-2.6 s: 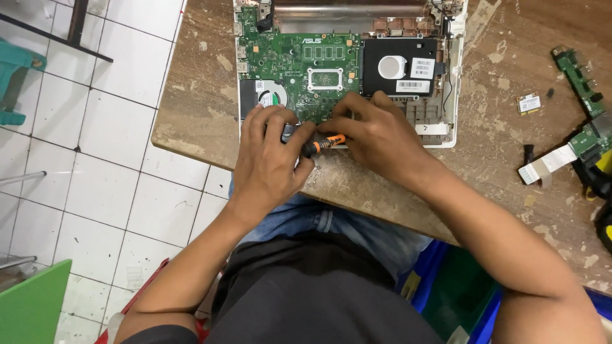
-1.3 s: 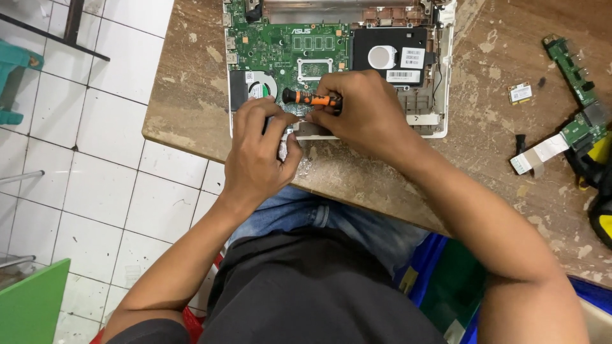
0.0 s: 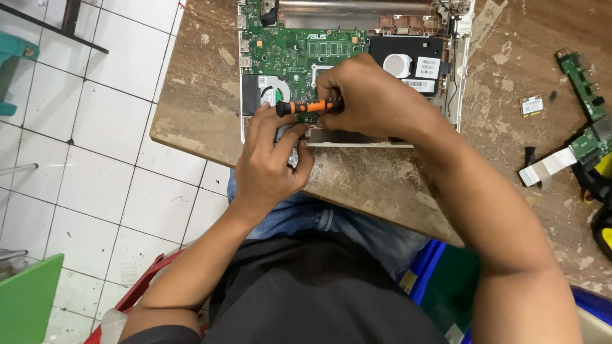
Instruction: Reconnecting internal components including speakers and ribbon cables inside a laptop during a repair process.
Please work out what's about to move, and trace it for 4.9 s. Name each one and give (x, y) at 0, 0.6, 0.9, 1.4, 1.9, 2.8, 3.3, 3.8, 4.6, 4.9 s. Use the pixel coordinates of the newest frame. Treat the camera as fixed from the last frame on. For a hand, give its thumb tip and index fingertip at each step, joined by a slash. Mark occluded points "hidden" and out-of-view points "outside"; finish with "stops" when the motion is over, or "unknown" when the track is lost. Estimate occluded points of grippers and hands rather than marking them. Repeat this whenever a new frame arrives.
orange and black screwdriver: (310, 107) (311, 111) (314, 115) (369, 80) (365, 91) (366, 114) (367, 102) (367, 101) (373, 102) (376, 107)
left hand: (298, 140)/(304, 126) (305, 144)/(314, 117) (304, 141)/(315, 120) (305, 140)/(309, 121) (304, 139)/(309, 122) (303, 144)/(312, 127) (302, 141)/(306, 128) (304, 140)/(307, 127) (305, 144)/(312, 126) (306, 146)/(315, 125)
right hand: (325, 124)/(336, 116) (332, 118)/(342, 116) (332, 120)/(337, 109) (342, 113)/(341, 97) (332, 116)/(340, 102) (332, 128)/(334, 114) (334, 122)/(338, 104) (337, 121)/(340, 102) (339, 122)/(347, 108) (338, 125)/(348, 111)

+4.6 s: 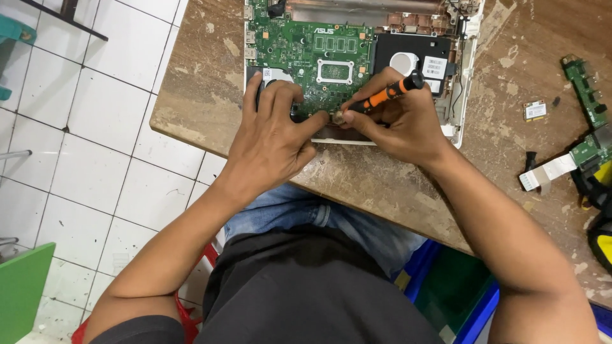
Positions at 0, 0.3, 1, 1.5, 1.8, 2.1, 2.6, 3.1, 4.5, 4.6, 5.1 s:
orange and black screwdriver: (381, 97) (384, 102) (382, 101) (392, 103) (370, 122) (342, 134) (339, 135) (346, 120) (376, 112) (374, 117) (360, 130)
left hand: (309, 138)/(317, 120) (310, 140)/(320, 119) (311, 141)/(316, 120) (310, 138)/(319, 117) (312, 139)/(318, 117) (312, 137)/(317, 118) (311, 138)/(317, 117) (309, 136)/(315, 115) (327, 136)/(337, 125) (326, 133)/(340, 123) (327, 131)/(343, 125)
right hand: (345, 116)/(354, 102) (344, 119)/(355, 106) (343, 117)/(352, 105) (349, 114)/(364, 105) (372, 114)/(349, 111) (353, 126)/(333, 120) (361, 118)/(324, 121) (347, 125)/(337, 116) (364, 126)/(363, 114) (370, 124)/(361, 116) (368, 136)/(354, 120)

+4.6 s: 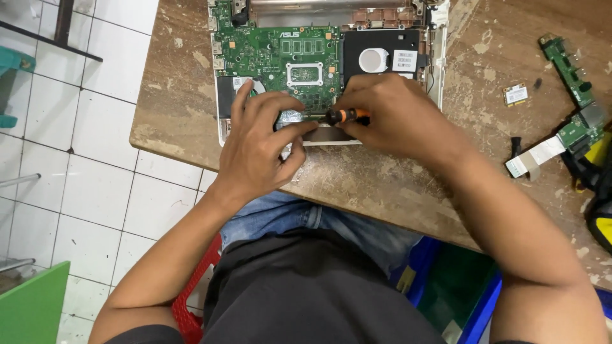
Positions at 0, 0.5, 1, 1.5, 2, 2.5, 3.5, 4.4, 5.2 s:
orange and black screwdriver: (348, 116) (337, 130) (340, 127) (342, 123) (343, 109) (335, 94) (343, 110) (347, 121) (377, 99)
left hand: (301, 136)/(313, 125) (302, 134)/(316, 127) (303, 134)/(312, 125) (303, 135)/(311, 126) (304, 136)/(314, 128) (300, 135)/(316, 127) (301, 136)/(320, 126) (306, 140)/(320, 124) (310, 142)/(328, 125)
right hand: (344, 124)/(335, 116) (345, 136)/(329, 120) (347, 134)/(333, 125) (339, 136)/(328, 123) (335, 124)/(338, 116) (328, 128)/(342, 120) (351, 129)/(356, 139) (336, 137)/(335, 124) (377, 106)/(368, 104)

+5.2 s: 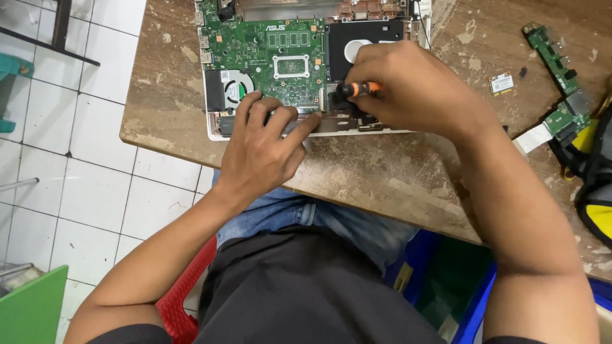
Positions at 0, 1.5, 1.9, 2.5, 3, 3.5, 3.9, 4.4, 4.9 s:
orange and black screwdriver: (361, 89) (366, 73) (353, 81) (352, 89) (348, 89) (352, 86) (352, 84) (352, 90) (349, 84)
left hand: (297, 134)/(314, 116) (319, 129)/(330, 114) (320, 128)/(332, 113) (325, 128)/(333, 113) (328, 126)/(332, 112) (329, 124)/(331, 114) (329, 126)/(330, 118) (330, 128)/(333, 115) (329, 125)/(337, 113)
right hand: (362, 95)/(353, 93) (370, 114)/(373, 89) (365, 126)/(368, 92) (363, 107)/(355, 90) (354, 113)/(349, 97) (355, 115)/(350, 93) (355, 116)/(355, 91) (355, 120)/(351, 98) (362, 111)/(351, 91)

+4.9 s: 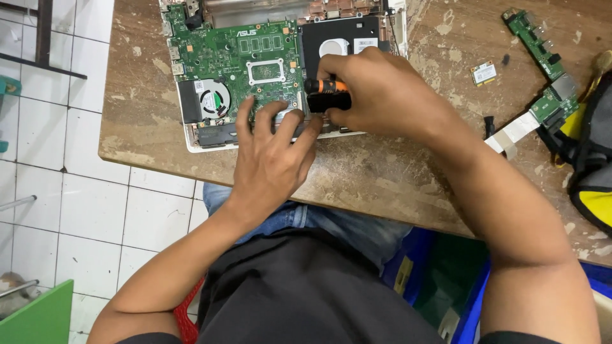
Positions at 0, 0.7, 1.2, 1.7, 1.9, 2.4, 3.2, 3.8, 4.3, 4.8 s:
orange and black screwdriver: (327, 86) (328, 91) (341, 97) (347, 92) (346, 94) (343, 93) (346, 86) (349, 88) stops
black speaker module: (329, 101) (327, 103) (332, 107) (333, 110) (334, 113) (334, 113) (334, 103) (347, 108) (342, 106) (335, 103)
left hand: (310, 129)/(317, 117) (312, 142)/(319, 115) (312, 137)/(318, 115) (318, 140)/(320, 115) (318, 140)/(320, 115) (317, 138)/(321, 115) (281, 134)/(324, 116) (321, 139)/(325, 109) unknown
right hand: (343, 112)/(330, 93) (339, 111)/(334, 84) (341, 109)/(341, 91) (338, 112)/(340, 95) (337, 112)/(342, 95) (337, 113)/(344, 104) (346, 106)/(349, 76) (354, 123)/(357, 95) (359, 131)/(346, 90) (353, 125)/(352, 95)

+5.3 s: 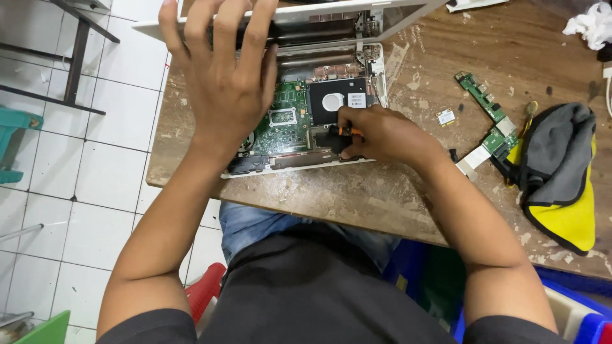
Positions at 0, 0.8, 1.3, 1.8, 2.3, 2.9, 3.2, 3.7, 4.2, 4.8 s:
orange and black screwdriver: (348, 131) (349, 137) (347, 135) (348, 137) (363, 147) (360, 152) (357, 152) (358, 154) (357, 162) (365, 153)
white laptop screen lid: (296, 19) (274, 46) stops
left hand: (265, 29)/outside (319, 172)/(319, 160) (320, 172)/(322, 155) (321, 173)/(325, 155) (319, 176)/(315, 152) (317, 181)/(318, 160) (319, 180)/(319, 158) (318, 178)/(316, 154) stops
right hand: (347, 157)/(347, 134) (348, 160)/(343, 139) (348, 157)/(343, 134) (344, 157)/(343, 137) (354, 134)/(358, 130) (355, 158)/(345, 137) (351, 161)/(340, 136) (346, 164)/(341, 136) (345, 164)/(338, 151) (348, 158)/(345, 139)

